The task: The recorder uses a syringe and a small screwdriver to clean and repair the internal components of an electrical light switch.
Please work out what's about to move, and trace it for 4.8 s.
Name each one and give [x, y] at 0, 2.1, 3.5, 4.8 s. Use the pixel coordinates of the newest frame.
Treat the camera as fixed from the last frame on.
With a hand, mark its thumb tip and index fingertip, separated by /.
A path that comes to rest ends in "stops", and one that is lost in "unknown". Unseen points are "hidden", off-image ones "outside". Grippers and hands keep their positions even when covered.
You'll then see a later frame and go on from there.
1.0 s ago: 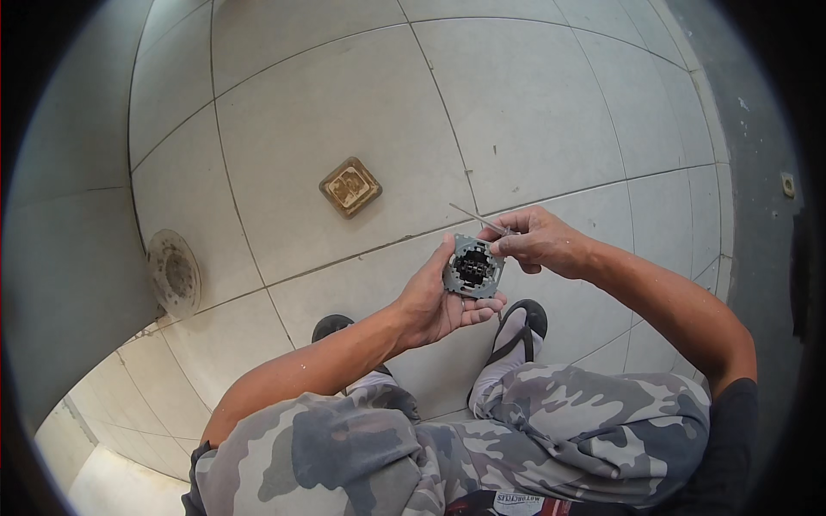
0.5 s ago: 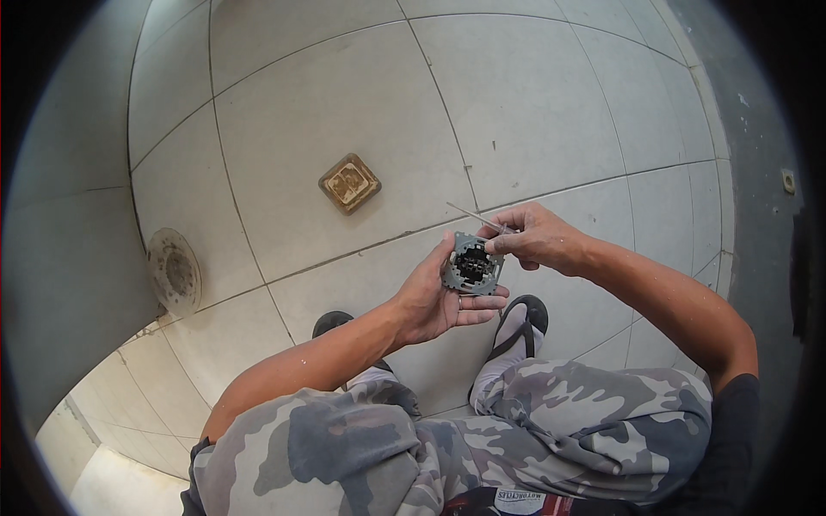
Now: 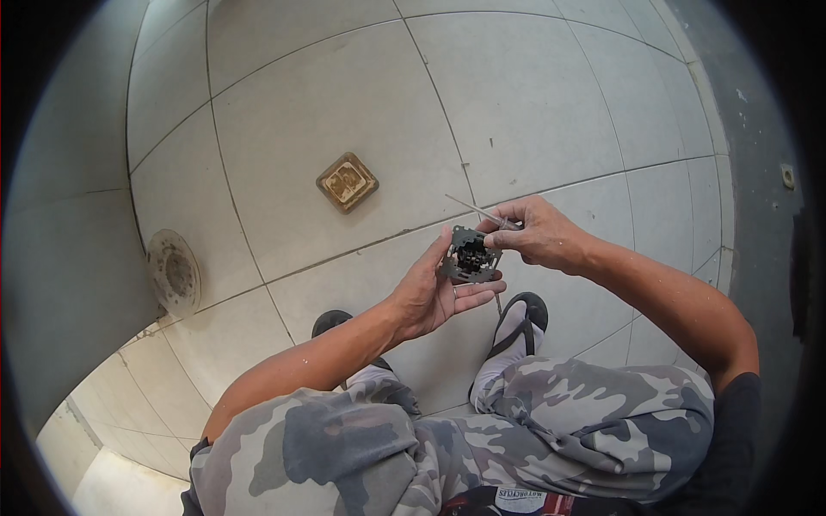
light switch mechanism with gray metal frame: [471, 255] [464, 250] [468, 249] [482, 273]
small screwdriver: [499, 222] [497, 230] [502, 229] [498, 244]
left hand: [444, 224]/[486, 248] [438, 254]/[461, 231] [462, 262]/[459, 221] [471, 263]/[472, 279]
right hand: [491, 242]/[483, 240] [485, 262]/[478, 229] [494, 260]/[485, 227] [483, 260]/[489, 270]

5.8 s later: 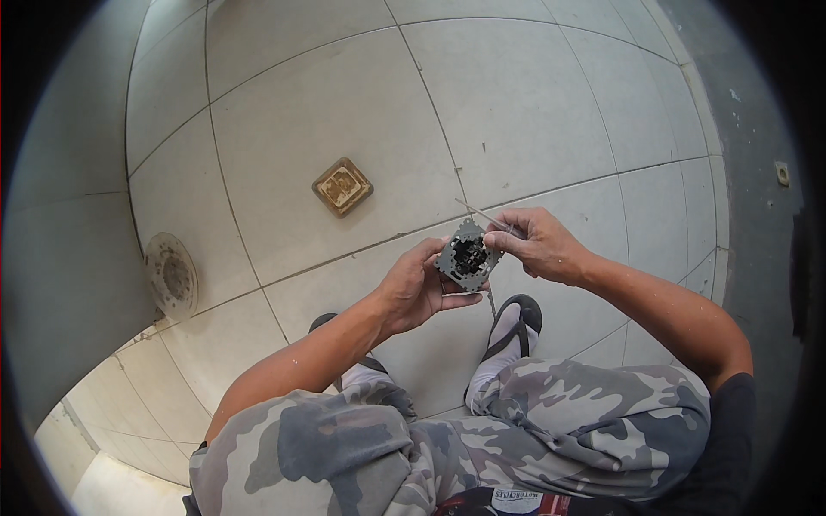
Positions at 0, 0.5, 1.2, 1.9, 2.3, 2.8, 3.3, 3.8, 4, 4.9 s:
light switch mechanism with gray metal frame: [469, 255] [463, 269] [461, 282] [457, 276] [467, 267] [455, 248] [440, 238] [419, 224] [348, 201] [284, 193]
small screwdriver: [503, 227] [492, 236] [493, 250] [537, 185] [538, 192] [561, 186] [553, 174] [515, 130] [447, 115] [366, 171]
left hand: [447, 238]/[477, 249] [445, 246]/[477, 264] [444, 255]/[472, 271] [445, 255]/[458, 274] [459, 249]/[464, 267] [438, 233]/[459, 243] [416, 230]/[439, 237] [391, 222]/[417, 215] [308, 195]/[348, 181] [246, 191]/[281, 175]
right hand: [486, 237]/[494, 247] [482, 254]/[489, 250] [484, 271]/[491, 266] [522, 195]/[531, 194] [535, 198]/[538, 200] [551, 199]/[552, 196] [544, 184]/[543, 178] [519, 138]/[522, 135] [457, 121]/[454, 113] [372, 203]/[358, 156]

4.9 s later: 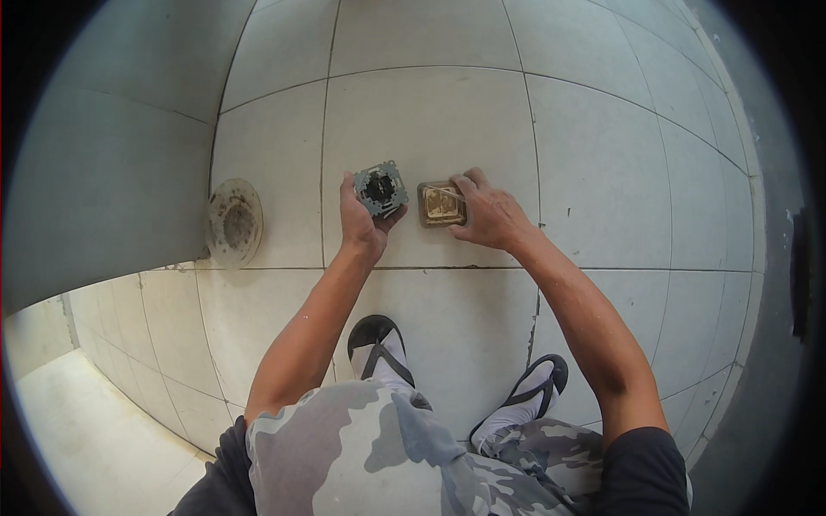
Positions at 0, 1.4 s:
light switch mechanism with gray metal frame: [379, 190] [396, 195]
small screwdriver: [460, 197] [444, 183]
stained brown square switch cover: [441, 204] [414, 185]
left hand: [345, 173]/[382, 172] [377, 189]/[412, 173]
right hand: [455, 228]/[457, 181] [413, 213]/[444, 168]

